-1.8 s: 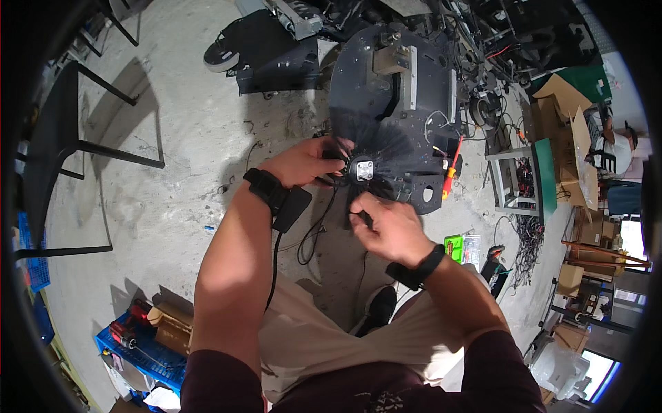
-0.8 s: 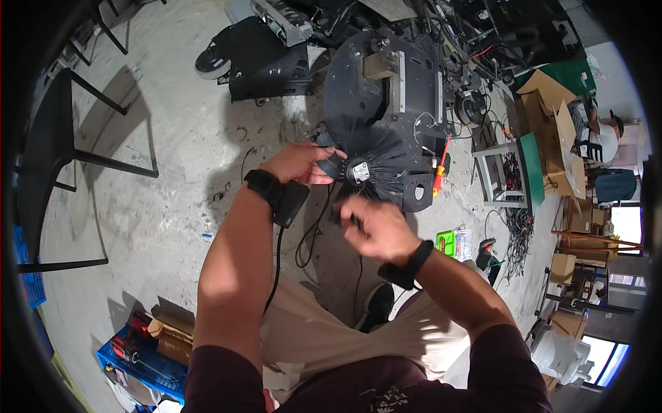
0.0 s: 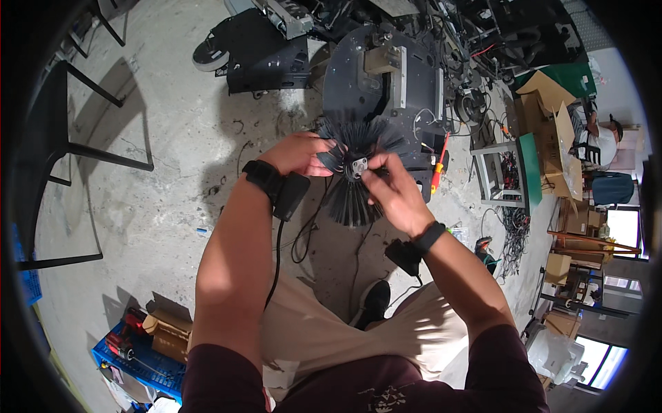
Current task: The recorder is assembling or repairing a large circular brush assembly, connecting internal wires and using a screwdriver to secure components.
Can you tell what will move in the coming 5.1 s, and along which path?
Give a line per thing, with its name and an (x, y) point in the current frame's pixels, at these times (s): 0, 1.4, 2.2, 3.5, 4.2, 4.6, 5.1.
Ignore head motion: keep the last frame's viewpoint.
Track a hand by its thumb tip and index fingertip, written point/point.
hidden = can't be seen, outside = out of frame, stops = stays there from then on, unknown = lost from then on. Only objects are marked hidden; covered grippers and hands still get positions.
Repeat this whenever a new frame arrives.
black circular bristle brush with metal hub: (359, 166) (354, 172) (358, 167) (357, 167) (358, 167) (352, 166) (344, 166)
small L-shaped hex key: (371, 170) (355, 171) (368, 183) (366, 173) (391, 176) (507, 165) hidden
left hand: (329, 143)/(335, 146) (328, 147)/(335, 149) (330, 146)/(338, 147) (332, 150)/(339, 149) (334, 146)/(339, 145) (323, 130)/(315, 118) (336, 180)/(347, 155)
right hand: (363, 179)/(369, 171) (363, 173)/(367, 173) (370, 196)/(380, 203) (365, 179)/(373, 172) (404, 175)/(401, 174) (512, 170)/(509, 173) (485, 265)/(484, 264)

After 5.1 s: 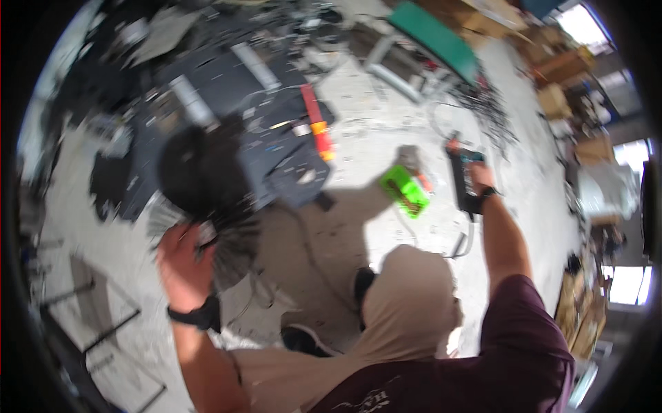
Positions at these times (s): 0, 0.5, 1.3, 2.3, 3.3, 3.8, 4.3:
black circular bristle brush with metal hub: (206, 232) (213, 226) (212, 229) (221, 226) (243, 198) (245, 187) (245, 186)
left hand: (211, 247)/(199, 224) (209, 243)/(203, 220) (189, 236)/(172, 238) (209, 239)/(209, 236) (345, 243)/(347, 230) (377, 219)/(381, 201) (354, 221)/(361, 199)
right hand: (474, 167)/(474, 166) (495, 191)/(502, 189) (270, 164)/(265, 142) (256, 202)/(261, 202) (250, 211)/(237, 189) (256, 197)/(234, 185) (256, 193)/(234, 187)

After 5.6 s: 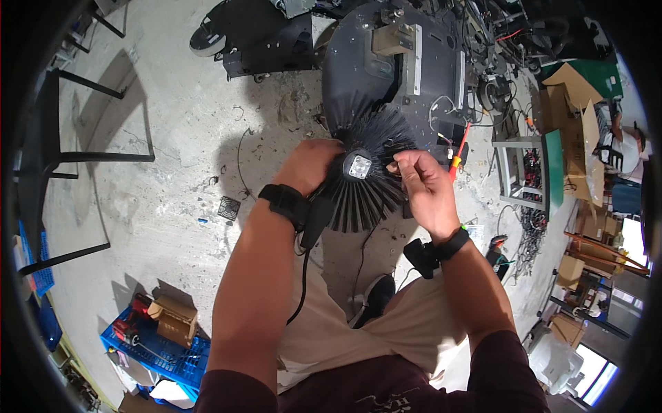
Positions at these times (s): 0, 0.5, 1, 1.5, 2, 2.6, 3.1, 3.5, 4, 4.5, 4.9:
small L-shaped hex key: (396, 157) (391, 156) (379, 167) (378, 166) (365, 159) (363, 159) (381, 151) (379, 161) (376, 175) (353, 177) (360, 163)
left hand: (334, 159)/(343, 151) (333, 148)/(343, 142) (342, 147)/(355, 140) (343, 150)/(354, 142) (344, 143)/(353, 139) (342, 138)/(351, 143) (337, 154)/(351, 145) (350, 147)/(362, 151) (345, 151)/(352, 148) (337, 140)/(352, 151) (331, 136)/(352, 151)
right hand: (405, 164)/(399, 158) (391, 158)/(386, 158) (385, 168)/(388, 169) (383, 168)/(388, 169) (374, 160)/(379, 163) (368, 164)/(375, 161) (384, 153)/(383, 137) (352, 178)/(342, 176) (379, 194)/(383, 195) (350, 192)/(355, 198) (368, 162)/(364, 168)

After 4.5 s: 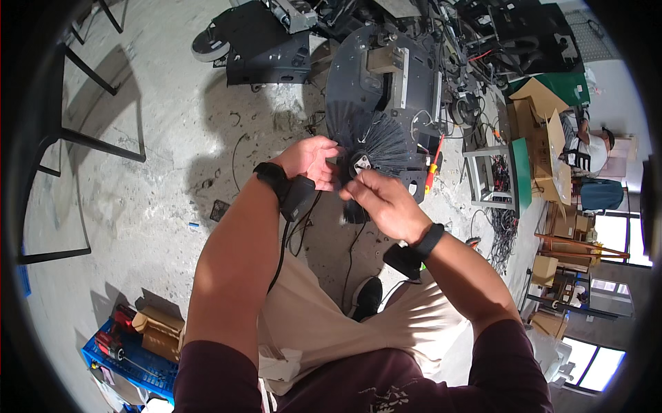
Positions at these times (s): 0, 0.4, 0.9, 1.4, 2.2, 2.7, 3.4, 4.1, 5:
black circular bristle brush with metal hub: (362, 163) (361, 166) (362, 166) (363, 165) (362, 165) (362, 165) (360, 164) (355, 167) (287, 153)
small L-shaped hex key: (356, 173) (362, 161) (365, 165) (369, 163) (365, 171) (378, 159) (354, 170) hidden hidden
left hand: (336, 145)/(348, 156) (334, 140)/(349, 155) (333, 139)/(351, 156) (338, 140)/(354, 156) (336, 139)/(351, 155) (339, 140)/(350, 157) (337, 141)/(348, 157) (322, 142)/(334, 151) (260, 134)/(269, 131)
right hand: (355, 186)/(356, 193) (371, 160)/(365, 166) (374, 172)/(374, 177) (378, 155)/(379, 159) (365, 181)/(367, 177) (388, 169)/(379, 157) (359, 178)/(356, 162) (498, 206)/(496, 203) (492, 277)/(487, 276)

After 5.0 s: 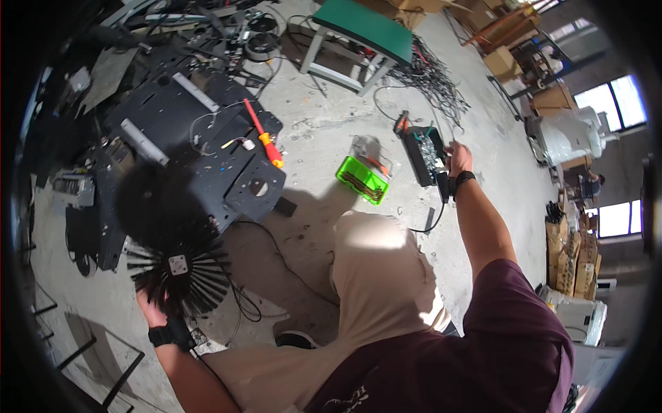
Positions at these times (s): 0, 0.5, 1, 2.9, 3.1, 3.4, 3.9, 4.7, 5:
black circular bristle brush with metal hub: (178, 264) (190, 252) (196, 243) (203, 238) (211, 228) (207, 229) (204, 231) stops
small L-shaped hex key: hidden hidden (192, 243) hidden (185, 278) (189, 239) (191, 246) (174, 263) (184, 251)
left hand: (152, 282)/(155, 270) (160, 259)/(172, 244) (174, 245)/(179, 237) (179, 245)/(182, 240) (195, 247)/(197, 230) (196, 254)/(188, 231) (193, 251)/(194, 242) (191, 252)/(193, 237) (194, 254)/(191, 237)
right hand: (450, 140)/(445, 142) (187, 215)/(184, 208) (193, 242)/(198, 238) (194, 283)/(173, 281) (209, 295)/(200, 295) (195, 236)/(205, 232) (198, 248)/(211, 239) (164, 255)/(189, 264) (179, 249)/(202, 237)

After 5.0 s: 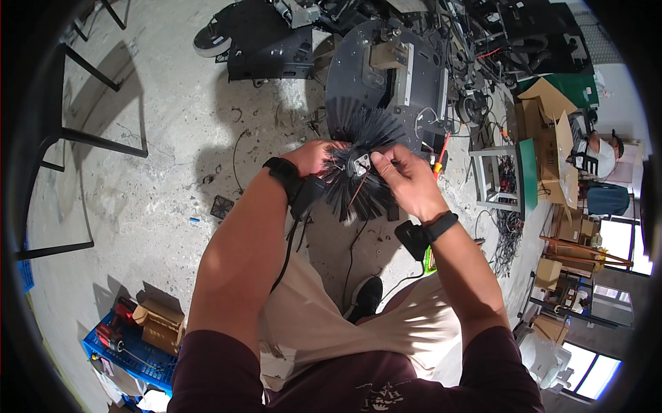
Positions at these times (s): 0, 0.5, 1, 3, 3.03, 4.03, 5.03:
black circular bristle brush with metal hub: (360, 165) (362, 163) (359, 163) (363, 165) (363, 165) (347, 162) (322, 151)
small L-shaped hex key: (367, 162) (362, 165) (383, 155) hidden hidden (428, 245) hidden
left hand: (338, 165)/(348, 154) (335, 159)/(350, 151) (336, 160)/(349, 150) (344, 154)/(348, 111) (342, 151)/(351, 112) (342, 171)/(352, 151) (320, 163)/(326, 138)
right hand: (377, 159)/(387, 172) (364, 174)/(376, 188) (387, 173)/(380, 165) (465, 203)/(469, 203) (462, 211)/(465, 211) (423, 252)/(423, 254) (475, 289)/(471, 291)

